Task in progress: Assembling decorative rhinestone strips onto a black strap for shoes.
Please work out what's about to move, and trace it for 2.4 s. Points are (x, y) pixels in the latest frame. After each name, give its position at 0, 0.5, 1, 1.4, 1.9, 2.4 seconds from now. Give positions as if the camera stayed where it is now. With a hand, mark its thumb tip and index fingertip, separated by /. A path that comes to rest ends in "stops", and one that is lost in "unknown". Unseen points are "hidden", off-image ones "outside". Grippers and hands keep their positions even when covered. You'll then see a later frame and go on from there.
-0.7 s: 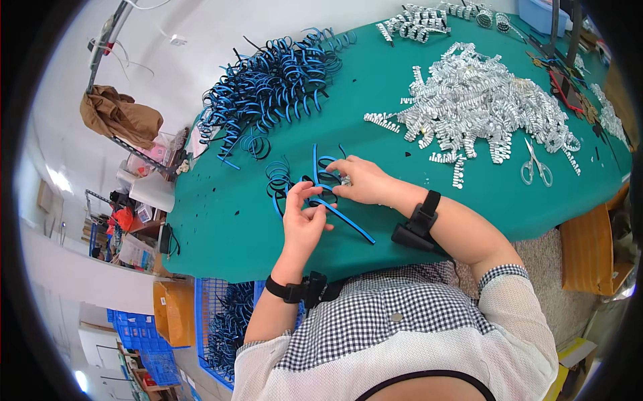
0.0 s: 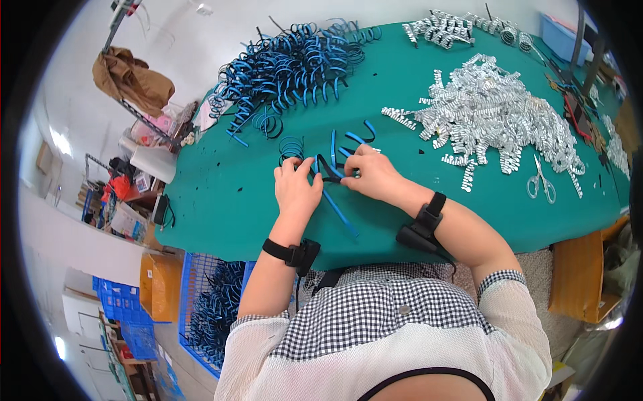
black and blue spiral strap: (348, 152) (350, 136) (418, 99) (426, 96) (350, 133) (320, 149)
black and blue coiled strap: (295, 156) (286, 145) (296, 138) (236, 129) (261, 104) hidden
silver rhinestone strip: (368, 179) (380, 186) (378, 179) (378, 179) (367, 160) (366, 151)
left hand: (317, 176)/(308, 162) (301, 168)/(296, 161) (303, 159)/(304, 154) (265, 137)/(261, 134) (328, 120)/(334, 113) (297, 131)/(309, 120)
right hand: (345, 187)/(350, 176) (356, 166)/(358, 155) (432, 110)/(428, 105) (448, 104)/(444, 94) (364, 169)/(362, 156) (340, 187)/(343, 175)

